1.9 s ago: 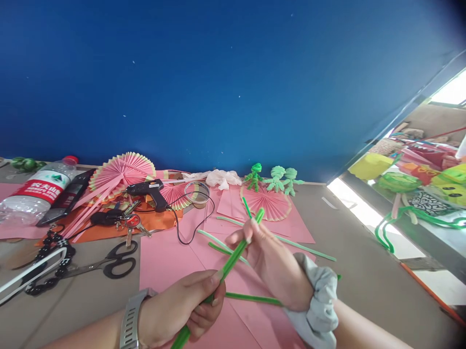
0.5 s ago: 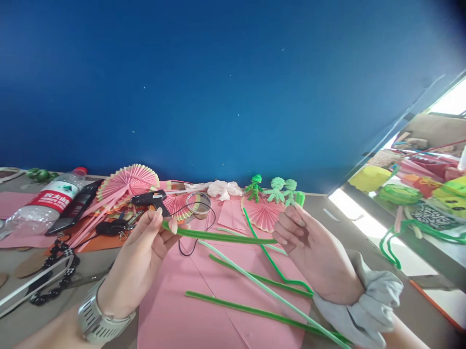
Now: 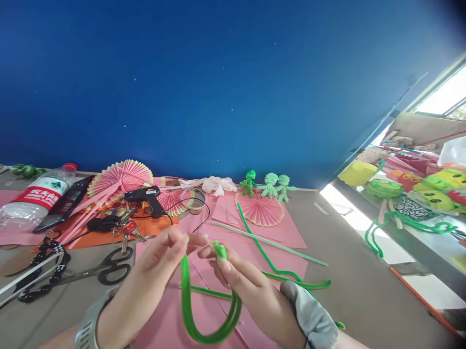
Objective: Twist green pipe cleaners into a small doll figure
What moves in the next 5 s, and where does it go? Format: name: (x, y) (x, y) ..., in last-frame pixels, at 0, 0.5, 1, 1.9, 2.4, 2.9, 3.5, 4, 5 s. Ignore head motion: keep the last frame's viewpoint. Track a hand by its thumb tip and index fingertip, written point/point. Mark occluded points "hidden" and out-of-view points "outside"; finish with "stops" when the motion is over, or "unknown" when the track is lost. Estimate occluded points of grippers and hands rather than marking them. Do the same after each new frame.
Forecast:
pair of green pipe cleaners: (208, 338) (230, 333) (210, 268) (207, 280) (206, 289) (206, 284) (207, 289) (208, 287) (200, 304)
left hand: (185, 239)/(185, 255) (200, 266)/(208, 248) (207, 271)/(217, 253) (205, 270)/(217, 254) (208, 269)/(217, 254) (203, 269)/(212, 250) (205, 278)/(214, 258) (210, 270)/(222, 269) (207, 266)/(219, 255)
right hand: (220, 258)/(209, 279) (221, 261)/(226, 286) (211, 272)/(209, 293) (211, 286)/(196, 289) (209, 294)/(194, 295) (212, 292)/(195, 287) (212, 293)/(199, 299) (212, 287)/(205, 304) (212, 280)/(204, 272)

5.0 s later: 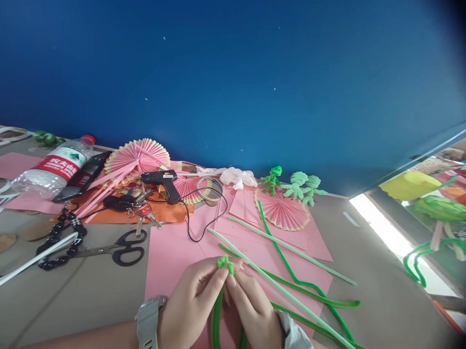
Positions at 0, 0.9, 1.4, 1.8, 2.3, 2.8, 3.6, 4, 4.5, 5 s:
pair of green pipe cleaners: (218, 305) (230, 309) (217, 320) (215, 320) (217, 326) (211, 291) (222, 291) (215, 288) (218, 301) (219, 299)
left hand: (229, 267)/(241, 255) (227, 268)/(240, 268) (225, 263)/(232, 283) unknown
right hand: (231, 281)/(221, 269) (230, 278)/(215, 291) (246, 273)/(233, 251) (240, 279)/(227, 250) (238, 276)/(222, 256) (244, 270)/(242, 245) (229, 276)/(218, 326) (220, 292)/(217, 321) (221, 308)/(217, 322) (223, 297)/(213, 328)

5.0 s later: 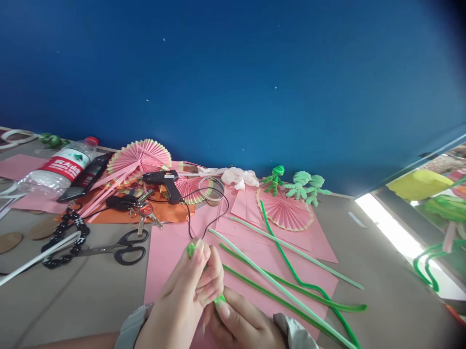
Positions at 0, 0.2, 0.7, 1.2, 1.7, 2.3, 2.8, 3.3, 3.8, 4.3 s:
pair of green pipe cleaners: (218, 300) (212, 292) (211, 293) (208, 288) (206, 283) (206, 285) (208, 285) (207, 291) (208, 293) (209, 281)
left hand: (204, 240)/(204, 273) (190, 227)/(191, 260) (185, 224)/(187, 257) (176, 218)/(179, 251) (178, 219)/(178, 249) (181, 218)/(181, 247) (192, 217)/(191, 247) (193, 218)/(191, 249) (194, 218)/(190, 248) (189, 213)/(186, 243)
right hand: (223, 298)/(213, 328) (220, 306)/(221, 322) (214, 315)/(227, 318) (225, 317)/(225, 325) (220, 317)/(219, 315) (226, 309)/outside (226, 311)/(230, 342) (219, 327)/(231, 337) outside/(217, 335) (222, 300)/(227, 347)

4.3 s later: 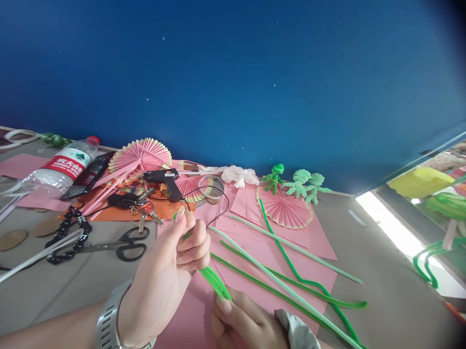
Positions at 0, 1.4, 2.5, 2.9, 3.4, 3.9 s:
pair of green pipe cleaners: (209, 274) (205, 271) (199, 238) (237, 242) (222, 239) (224, 232)
left hand: (189, 208)/(186, 237) (177, 213)/(175, 238) (220, 253)/(237, 252) (231, 264)/(236, 259) (219, 244)/(220, 255) (210, 228)/(209, 229)
right hand: (222, 293)/(227, 338) (223, 288)/(232, 319) (231, 271)/(220, 282) (220, 278)/(220, 282) (226, 271)/(229, 281) (227, 271)/(228, 271)

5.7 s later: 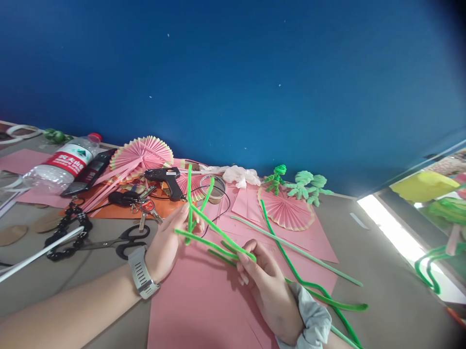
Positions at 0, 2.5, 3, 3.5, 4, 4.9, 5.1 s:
pair of green pipe cleaners: (206, 225) (217, 247) (207, 253) (227, 292) (233, 261) (224, 264) (224, 265)
right hand: (240, 251)/(247, 258) (278, 253)/(250, 235) (238, 300)/(216, 268) (234, 293)/(216, 299) (248, 250)/(233, 253) (239, 272)/(230, 268) (241, 270)/(231, 262)

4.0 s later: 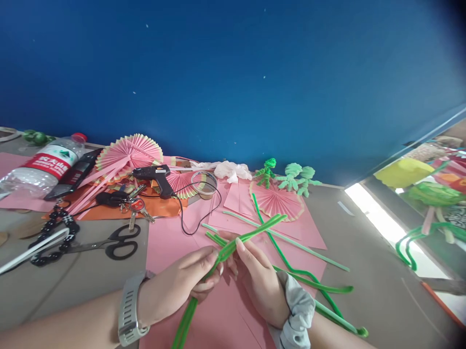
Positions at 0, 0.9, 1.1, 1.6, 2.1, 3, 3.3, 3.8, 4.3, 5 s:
pair of green pipe cleaners: (222, 255) (213, 258) (213, 260) (217, 268) (213, 269) (213, 271) (221, 268) (227, 272) (228, 289) (226, 279)
left hand: (216, 253)/(222, 276) (213, 246)/(206, 265) (214, 252)/(209, 274) (214, 267)/(212, 287) (208, 263)/(209, 273) (204, 271)/(211, 275) (204, 274)/(211, 280) (215, 270)/(222, 267) (227, 275)/(231, 303) (205, 281)/(226, 284)
right hand: (236, 243)/(222, 247) (229, 265)/(219, 263) (230, 264)/(220, 256) (230, 270)/(220, 273) (225, 275)/(217, 272) (227, 273)/(221, 277) (223, 266)/(226, 284) (232, 271)/(231, 283) (244, 297)/(231, 301) (246, 279)/(234, 292)

